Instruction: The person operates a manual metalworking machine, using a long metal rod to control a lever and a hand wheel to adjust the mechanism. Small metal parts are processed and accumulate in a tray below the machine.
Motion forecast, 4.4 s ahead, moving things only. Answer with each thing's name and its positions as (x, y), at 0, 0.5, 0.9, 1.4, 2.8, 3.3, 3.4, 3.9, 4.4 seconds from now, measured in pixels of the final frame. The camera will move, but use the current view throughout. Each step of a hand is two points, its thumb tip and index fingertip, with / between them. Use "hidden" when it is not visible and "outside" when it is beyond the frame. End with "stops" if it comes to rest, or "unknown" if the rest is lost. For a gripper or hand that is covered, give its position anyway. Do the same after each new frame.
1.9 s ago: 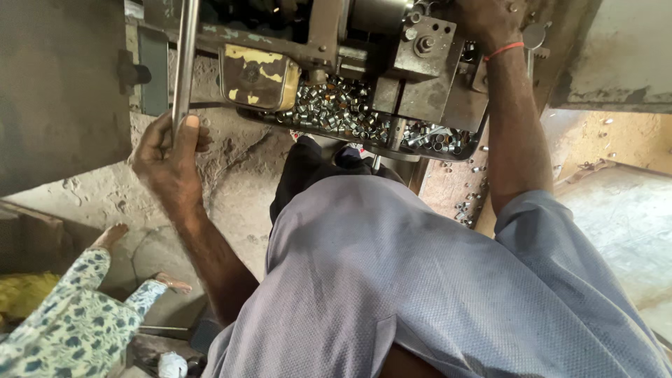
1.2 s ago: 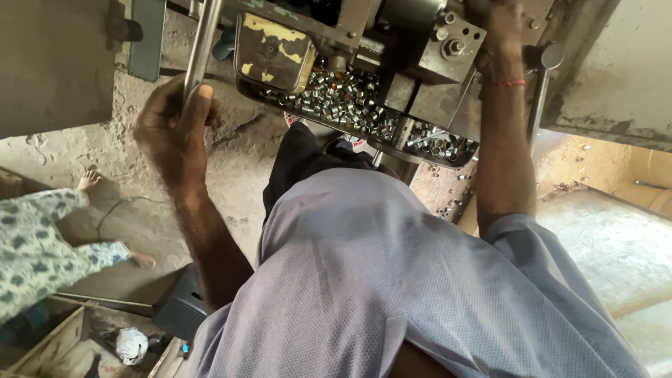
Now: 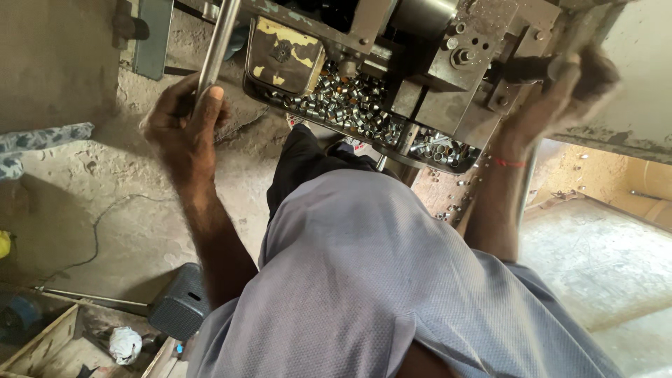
long steel lever rod: (218, 42) (237, 41) (241, 43) (244, 41) (244, 38) (244, 40) (244, 40) (243, 40) (239, 43)
grey feed lever with round hub: (536, 147) (555, 118) (561, 99) (560, 97) (563, 91) stops
left hand: (214, 92)/(207, 81) (226, 86)/(215, 71) (236, 80)/(223, 59) (239, 81)/(224, 60) (238, 87)/(223, 63) (236, 88)/(222, 65) (236, 90)/(223, 66) (234, 92)/(222, 69) (232, 92)/(219, 71)
right hand: (574, 65)/(590, 54) (554, 78)/(553, 81) (563, 71)/(536, 74) (558, 68)/(529, 71) (560, 70)/(531, 62) (561, 67)/(535, 63) (564, 64)/(537, 66) (564, 70)/(533, 64) (552, 70)/(533, 72)

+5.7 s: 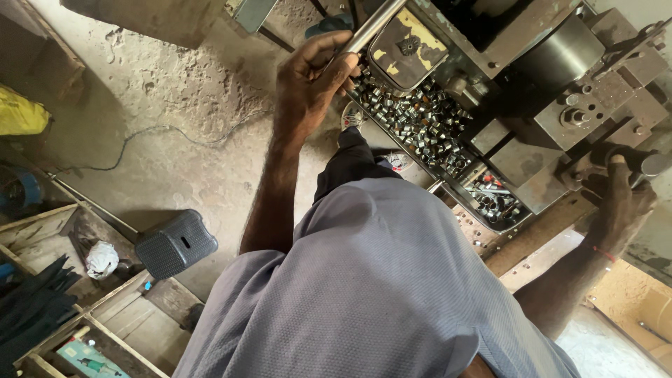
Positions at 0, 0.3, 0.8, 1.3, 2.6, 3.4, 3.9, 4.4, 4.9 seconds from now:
long steel lever rod: (376, 23) (377, 23) (377, 25) (374, 25) (374, 30) (194, 51) (210, 55) (231, 57) (229, 52)
metal hand wheel: (457, 193) (457, 193) (457, 193) (457, 193) (457, 193) (457, 193) (435, 193) (446, 205) (454, 221)
grey feed lever with round hub: (636, 181) (636, 181) (636, 182) (634, 180) (634, 182) (668, 260) stops
left hand: (350, 62)/(347, 36) (351, 62)/(348, 35) (351, 60)/(349, 35) (349, 61)/(346, 37) (351, 65)/(349, 40) (81, 151)/(67, 130) (95, 177)/(99, 158) (118, 214)/(115, 183) (68, 170)/(98, 158)
right hand: (617, 162)/(614, 155) (617, 163)/(614, 158) (616, 161)/(613, 156) (614, 160)/(613, 154) (615, 164)/(617, 157) (481, 187)/(484, 180) (408, 207)/(409, 200) (401, 198)/(404, 206) (390, 214)/(388, 213)

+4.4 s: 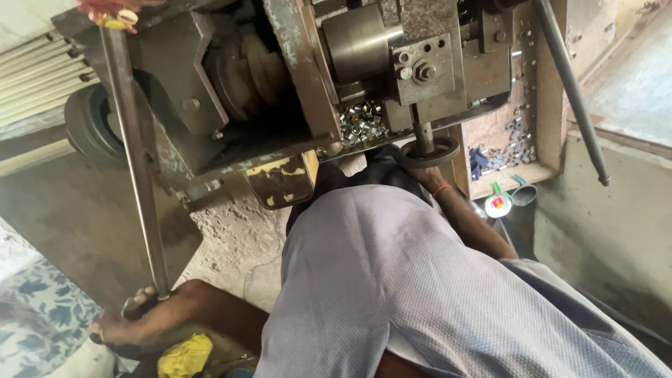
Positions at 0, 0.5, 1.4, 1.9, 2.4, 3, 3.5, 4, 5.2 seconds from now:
long steel lever rod: (133, 147) (135, 138) (145, 84) (151, 33) (155, 5) (152, 5) outside (159, 2) (149, 1)
metal hand wheel: (428, 151) (438, 168) (448, 192) (449, 192) (434, 196) (426, 199) (420, 196) (421, 199) (428, 191)
left hand: (113, 338)/(108, 306) (61, 323)/(85, 293) (6, 250)/(45, 238) outside/(14, 165) outside outside outside outside outside
right hand: (392, 155)/(401, 160) (380, 184)/(382, 180) (423, 211)/(413, 215) (469, 217)/(432, 218) (466, 223)/(428, 234) (389, 206)/(387, 208) (380, 205)/(379, 204) (380, 209)/(381, 201) (461, 219)/(426, 233)

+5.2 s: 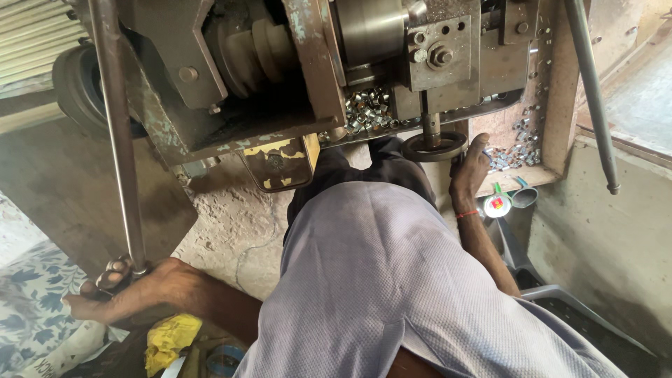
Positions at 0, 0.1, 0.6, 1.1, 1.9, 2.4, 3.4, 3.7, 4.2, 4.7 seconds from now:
long steel lever rod: (120, 128) (120, 128) (120, 129) (131, 129) (121, 131) (120, 129) (135, 132) (125, 132) (120, 131) (118, 130)
left hand: (67, 305)/(95, 286) (67, 305)/(93, 285) (70, 306)/(96, 285) (86, 300)/(105, 282) (69, 302)/(86, 285) (66, 302)/(88, 283) (90, 301)/(112, 282) (69, 301)/(93, 282) stops
right hand: (489, 138)/(461, 166) (486, 138)/(459, 165) (449, 154)/(440, 155) (434, 157)/(434, 153) (460, 144)/(439, 158) (488, 138)/(462, 168) (428, 152)/(423, 147) (416, 168)/(410, 162) (437, 155)/(429, 170) (486, 137)/(461, 165)

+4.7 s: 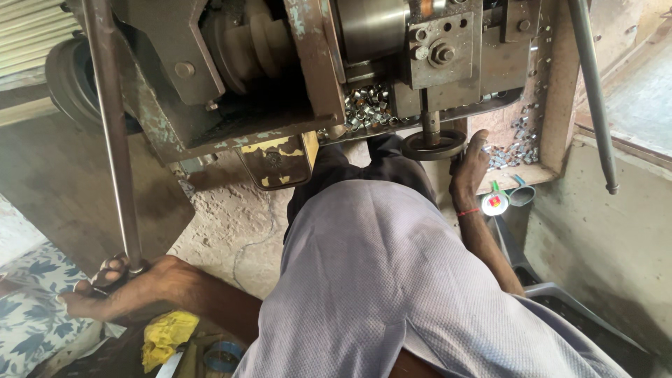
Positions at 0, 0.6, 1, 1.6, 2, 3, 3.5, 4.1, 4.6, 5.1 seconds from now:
left hand: (63, 300)/(86, 281) (68, 300)/(92, 281) (80, 301)/(101, 280) (64, 299)/(85, 282) (63, 302)/(89, 283) (73, 301)/(100, 281) (74, 301)/(100, 284) (65, 304)/(86, 286) (71, 299)/(93, 283) (71, 298)/(94, 282)
right hand: (486, 135)/(461, 163) (439, 165)/(429, 169) (427, 151)/(427, 142) (413, 164)/(413, 169) (488, 134)/(456, 158) (414, 152)/(408, 148) (397, 157)/(399, 153) (415, 154)/(414, 155) (491, 131)/(459, 151) (428, 152)/(422, 160)

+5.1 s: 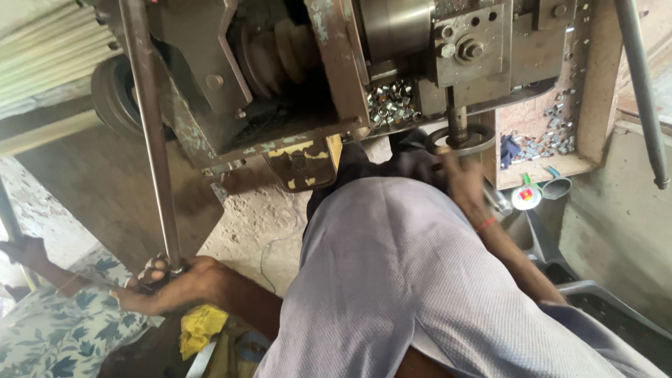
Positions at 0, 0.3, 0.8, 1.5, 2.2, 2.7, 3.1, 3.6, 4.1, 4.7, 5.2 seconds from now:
left hand: (112, 296)/(131, 281) (111, 295)/(128, 280) (132, 299)/(151, 280) (110, 298)/(136, 281) (112, 294)/(135, 278) (113, 293)/(134, 277) (121, 294)/(144, 277) (108, 297)/(130, 283) (113, 294)/(132, 279) (111, 297)/(133, 281) (128, 298)/(149, 278)
right hand: (450, 148)/(444, 156) (477, 145)/(468, 145) (455, 145)/(451, 134) (470, 142)/(456, 156) (485, 137)/(468, 159) (461, 161)/(453, 165) (451, 146)/(452, 139) (437, 152)/(437, 149) (518, 120)/(481, 147) (448, 141)/(447, 143) (453, 143)/(453, 139)

